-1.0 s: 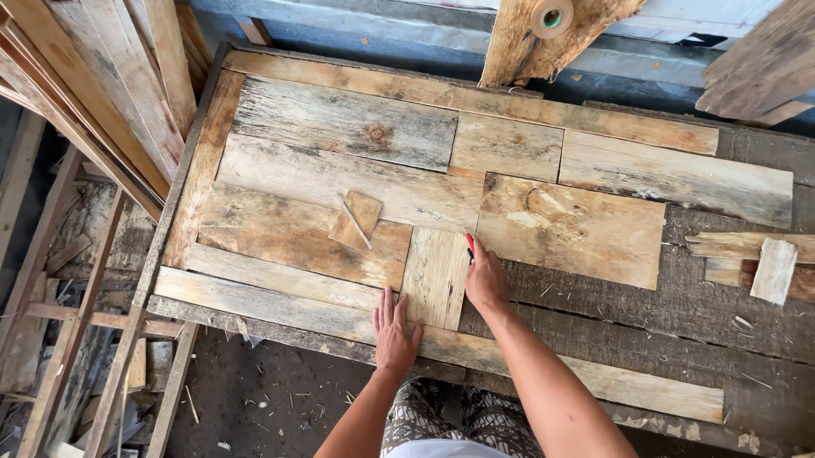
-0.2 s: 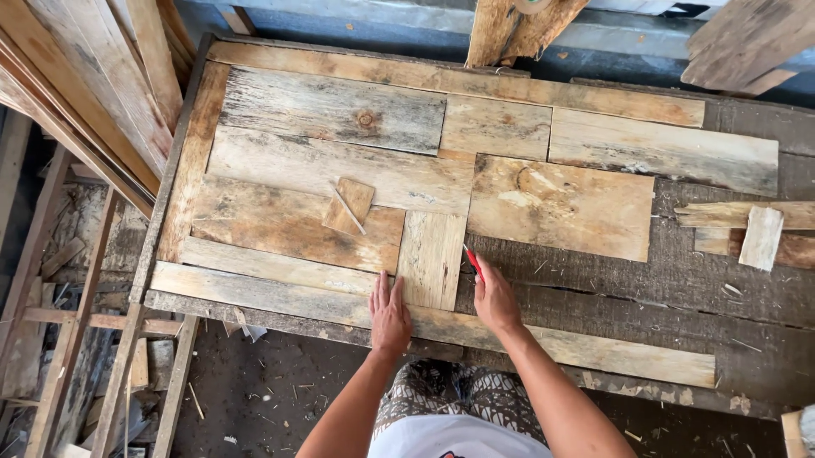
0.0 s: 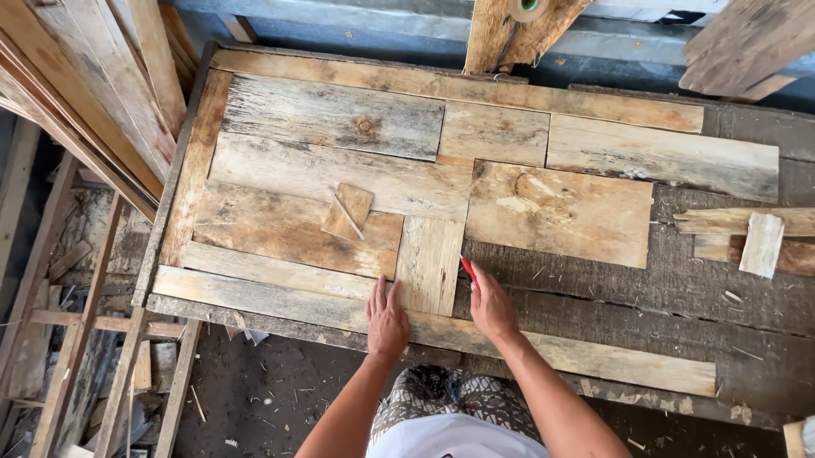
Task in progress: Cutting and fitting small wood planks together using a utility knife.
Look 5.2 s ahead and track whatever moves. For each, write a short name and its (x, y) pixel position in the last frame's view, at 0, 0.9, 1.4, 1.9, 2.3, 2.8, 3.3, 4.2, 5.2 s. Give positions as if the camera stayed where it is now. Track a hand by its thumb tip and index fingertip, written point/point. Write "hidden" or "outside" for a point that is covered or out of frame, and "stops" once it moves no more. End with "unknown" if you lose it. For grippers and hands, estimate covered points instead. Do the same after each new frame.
red utility knife: (467, 268) (482, 266) (472, 258) (471, 235) (447, 221) (431, 227) (428, 225) (434, 223) (439, 223)
left hand: (399, 308)/(395, 280) (441, 266)/(428, 240) (446, 260)/(439, 226) (446, 260)/(441, 230) (443, 260)/(439, 235) (445, 260)/(438, 243) (444, 261)/(437, 243) (445, 259)/(439, 236) (446, 259)/(439, 235)
right hand: (474, 287)/(474, 261) (489, 285)/(490, 258) (478, 277)/(482, 251) (472, 246)/(477, 224) (455, 232)/(449, 213) (441, 240)/(432, 220) (439, 237)/(429, 217) (450, 228)/(433, 216) (457, 227)/(438, 218)

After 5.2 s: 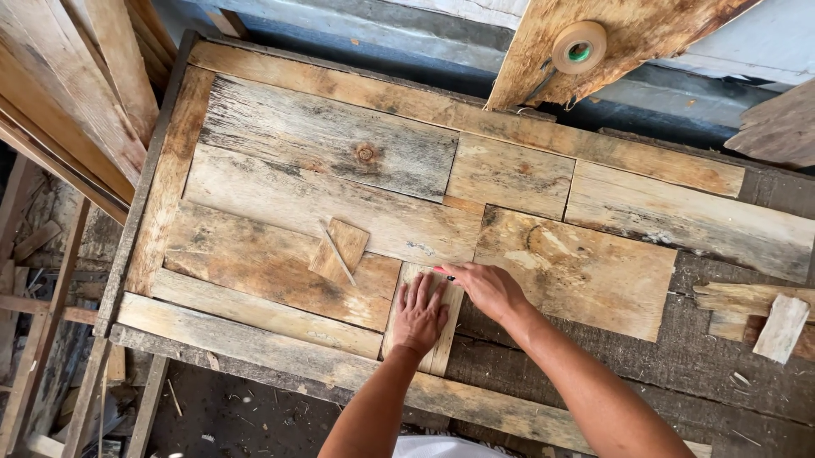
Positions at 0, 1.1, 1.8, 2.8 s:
red utility knife: (443, 271) (462, 277) (459, 277) (470, 280)
right hand: (464, 279)/(442, 264) (485, 288)/(465, 268) (479, 288)/(463, 269) (489, 292)/(473, 273)

